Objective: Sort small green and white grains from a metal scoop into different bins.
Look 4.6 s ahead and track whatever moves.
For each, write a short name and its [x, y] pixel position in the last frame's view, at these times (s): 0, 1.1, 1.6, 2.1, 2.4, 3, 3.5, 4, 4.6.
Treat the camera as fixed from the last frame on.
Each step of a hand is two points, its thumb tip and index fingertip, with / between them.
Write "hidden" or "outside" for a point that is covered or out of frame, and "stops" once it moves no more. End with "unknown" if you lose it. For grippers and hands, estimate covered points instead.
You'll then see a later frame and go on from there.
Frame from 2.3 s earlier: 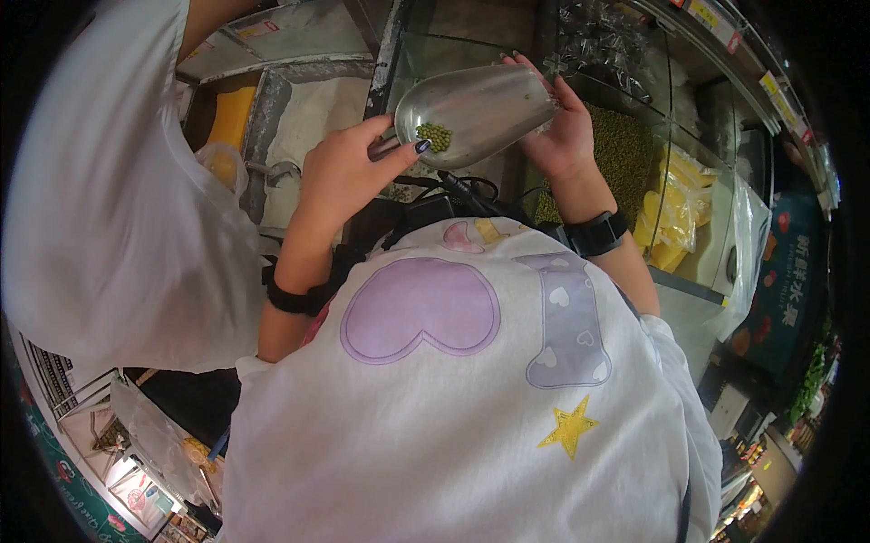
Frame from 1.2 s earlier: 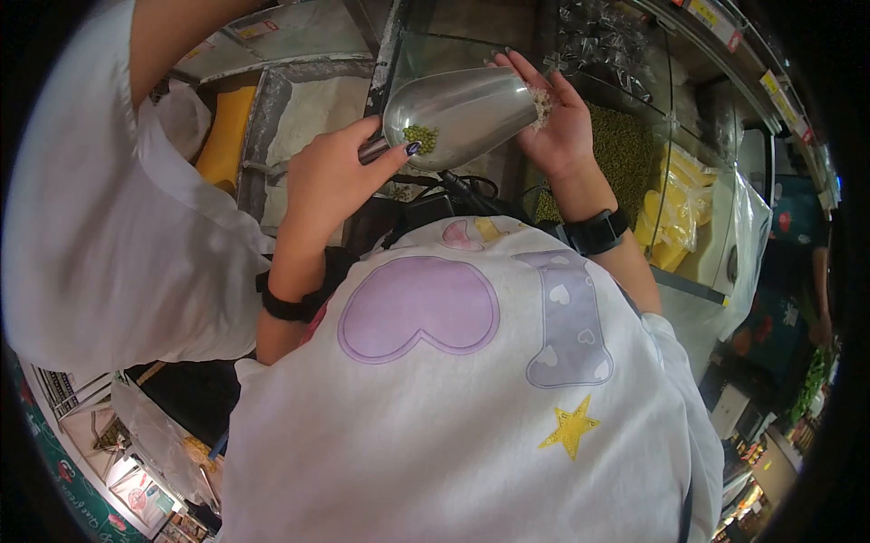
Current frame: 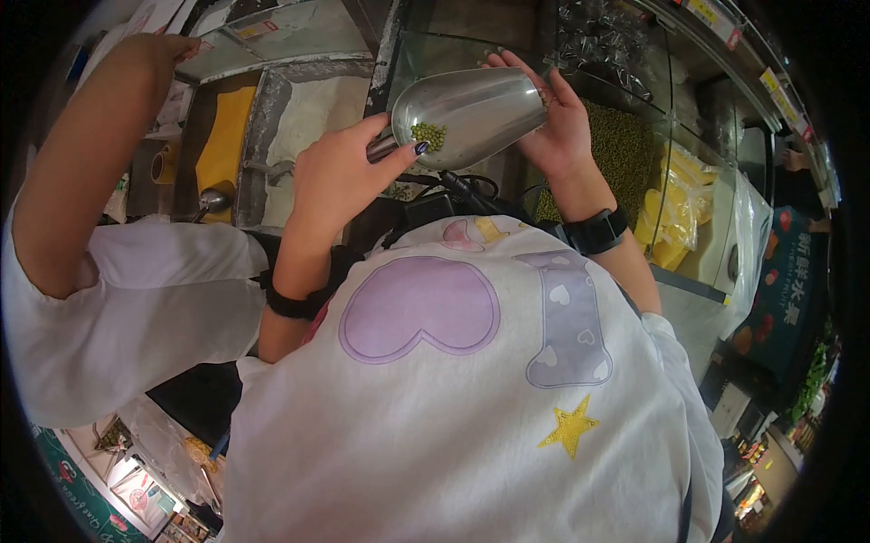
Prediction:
large metal scoop: [465, 117] [467, 115] [471, 115] [462, 116] [455, 114] [435, 108] [432, 113] [443, 121] [449, 121]
handful of green mung beans: [428, 136] [432, 132] [438, 135] [427, 134] [421, 133] [405, 132] [400, 134] [420, 132] [495, 122]
left hand: [409, 153]/[392, 124] [413, 150]/[396, 121] [420, 147]/[402, 128] [410, 152]/[392, 125] [405, 149]/[388, 122] [391, 146]/[370, 126] [388, 148]/[366, 127] [400, 149]/[378, 113] [402, 147]/[381, 111]
right hand: [553, 68]/[502, 53] [544, 70]/[496, 54] [549, 71]/[502, 50] [539, 94]/[516, 82] [537, 100]/[517, 92] [541, 93]/[504, 92] [528, 86]/[488, 94] [525, 92]/[493, 87] [526, 94]/[500, 88]

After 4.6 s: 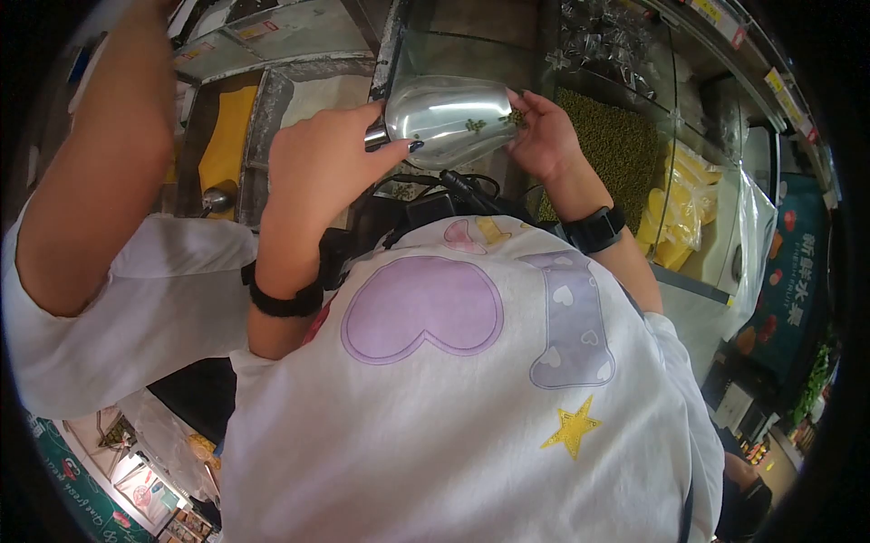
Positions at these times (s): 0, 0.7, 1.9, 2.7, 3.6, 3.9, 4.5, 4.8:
large metal scoop: [447, 122] [420, 102] [417, 114] [442, 116] [429, 124] [449, 118] [571, 140] [551, 131]
handful of green mung beans: [495, 122] [557, 110] [558, 110] [550, 113] [534, 106] [549, 114] [597, 161] [613, 175]
left hand: [400, 149]/[379, 112] [366, 149]/[350, 119] [367, 157]/[346, 133] [383, 157]/[362, 128] [384, 158]/[366, 142] [400, 146]/[383, 131] [528, 138]/[504, 94] [512, 133]/[485, 93]
right hand: [527, 94]/[501, 88] [570, 86]/[564, 93] [575, 70]/[559, 44] [574, 72]/[546, 34] [548, 87]/[523, 73] [569, 98]/[540, 79] [617, 153]/[598, 127] [641, 178]/[616, 157]

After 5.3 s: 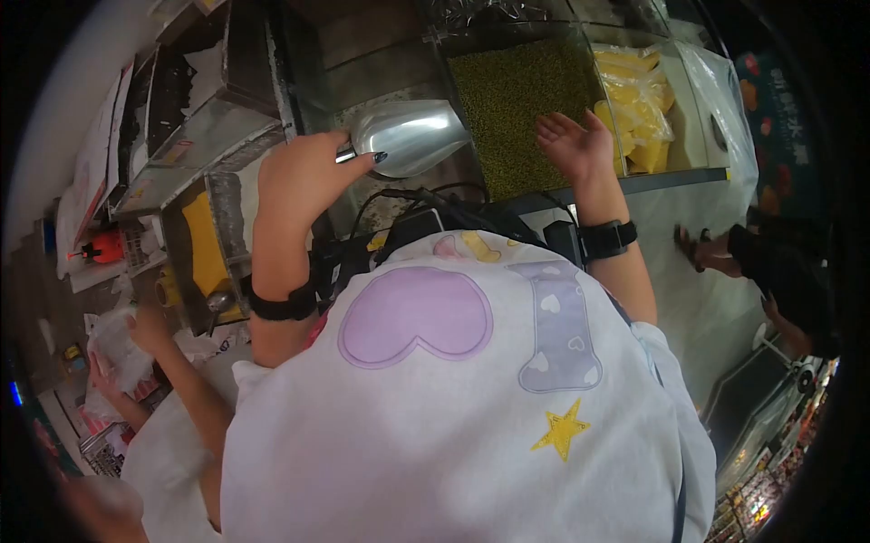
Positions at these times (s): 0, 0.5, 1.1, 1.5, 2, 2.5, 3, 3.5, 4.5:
large metal scoop: [408, 137] [349, 163] [391, 177] [401, 188] [386, 190] [384, 132] [303, 119] [273, 164] [303, 210]
handful of mixed white and green grains: hidden hidden hidden hidden hidden [352, 130] [333, 115] [389, 86] [386, 80]
left hand: [366, 164]/[344, 149] [325, 167]/[317, 164] [372, 164]/[372, 161] [388, 163]/[391, 161] [376, 158]/[375, 158] [340, 128]/[331, 127] [254, 128]/[231, 134] [215, 221]/[208, 241] [263, 267]/[268, 288]
right hand: [582, 110]/[548, 115] [562, 111]/[572, 135] [574, 151]/[580, 170] [593, 172]/[596, 188] [582, 159]/[585, 174] [535, 110]/[515, 113] [389, 80]/[358, 88] [382, 56]/[355, 59] [382, 31]/[328, 23]

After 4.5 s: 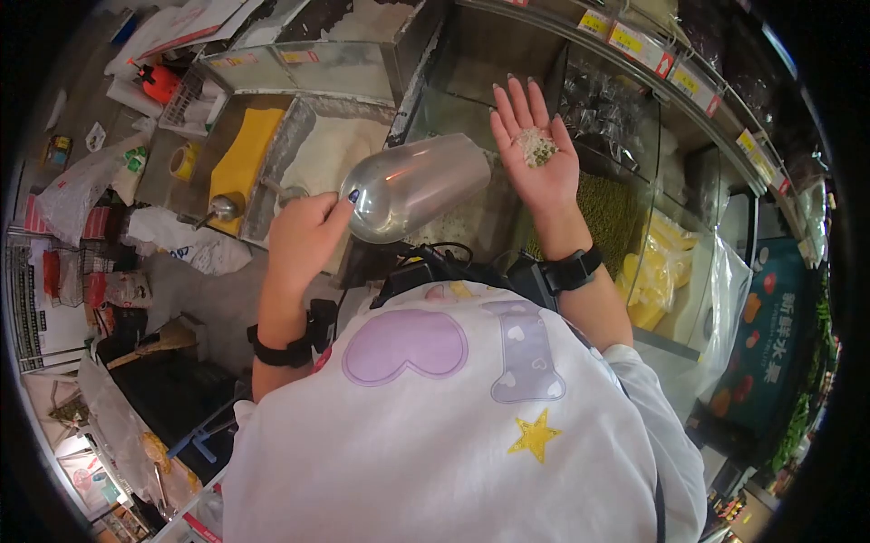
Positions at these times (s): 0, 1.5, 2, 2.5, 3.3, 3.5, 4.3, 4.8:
handful of mixed white and green grains: [536, 147] [518, 134] [518, 140] [519, 141] [525, 137] [522, 140] [521, 142] [516, 147]
right hand: [557, 114]/[533, 80] [543, 101]/[525, 83] [556, 107]/[513, 78] [556, 109]/[509, 82] [533, 119]/[525, 119] [543, 112]/[532, 101] [545, 106]/[528, 89] [520, 110]/[510, 95]

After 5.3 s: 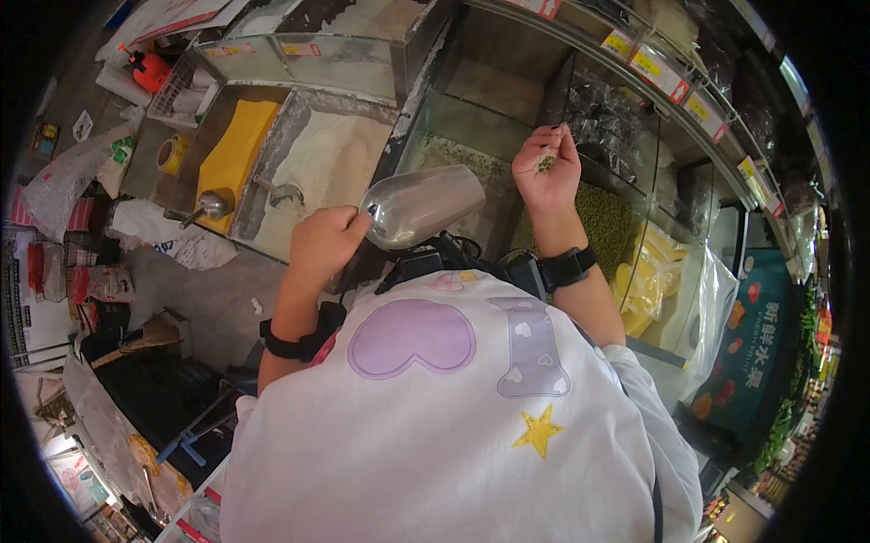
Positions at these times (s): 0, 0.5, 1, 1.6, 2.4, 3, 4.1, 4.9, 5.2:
large metal scoop: [417, 206] [417, 207] [417, 206] [449, 185] [457, 180] [459, 180] [461, 178] stops
left hand: [367, 215]/[352, 232] [368, 215]/[350, 231] [367, 217]/[352, 234] [391, 186]/[368, 201] [398, 183]/[377, 194] [401, 182]/[382, 194] [404, 179]/[383, 191] [406, 175]/[383, 188] [407, 175]/[388, 184]
right hand: [564, 128]/[565, 126] [585, 129]/[575, 102] [585, 132]/[539, 95] [570, 128]/[526, 95] unknown

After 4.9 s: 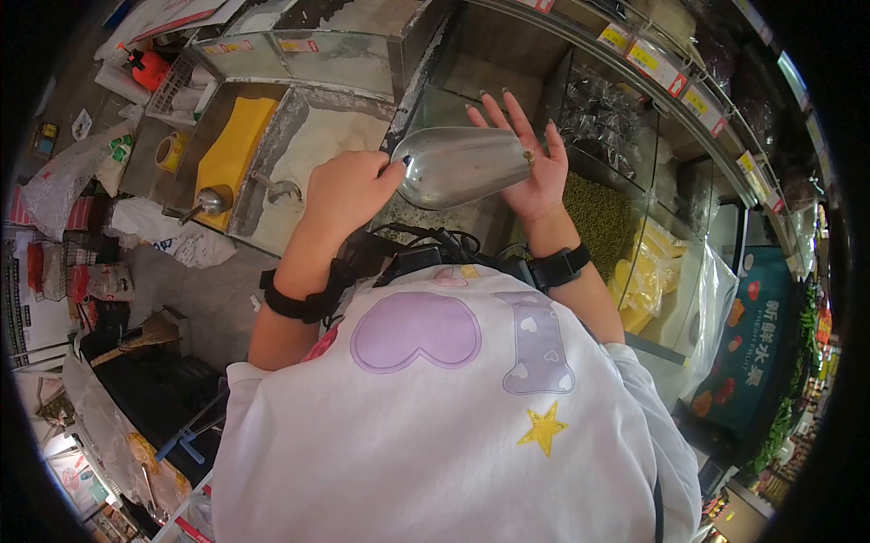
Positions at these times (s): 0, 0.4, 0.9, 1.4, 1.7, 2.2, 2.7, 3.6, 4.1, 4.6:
large metal scoop: [457, 166] [458, 165] [458, 168] [459, 169] [459, 168] [460, 168] [461, 168] [439, 165] [433, 165] [440, 170]
handful of mixed white and green grains: hidden hidden hidden hidden [531, 156] hidden hidden [518, 170] [540, 156] [529, 160]
left hand: [400, 168]/[379, 181] [402, 167]/[383, 177] [402, 169]/[382, 180] [401, 170]/[383, 180] [402, 170]/[384, 179] [405, 169]/[384, 180] [405, 169]/[384, 179] [382, 170]/[365, 186] stops

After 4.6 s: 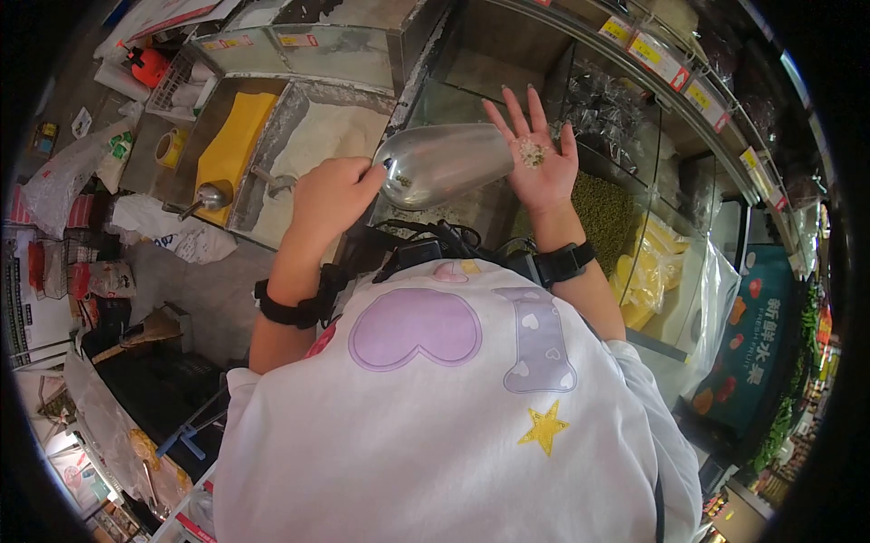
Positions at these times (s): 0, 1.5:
large metal scoop: [440, 163] [458, 167]
left hand: [382, 169]/[360, 183] [399, 170]/[383, 179]

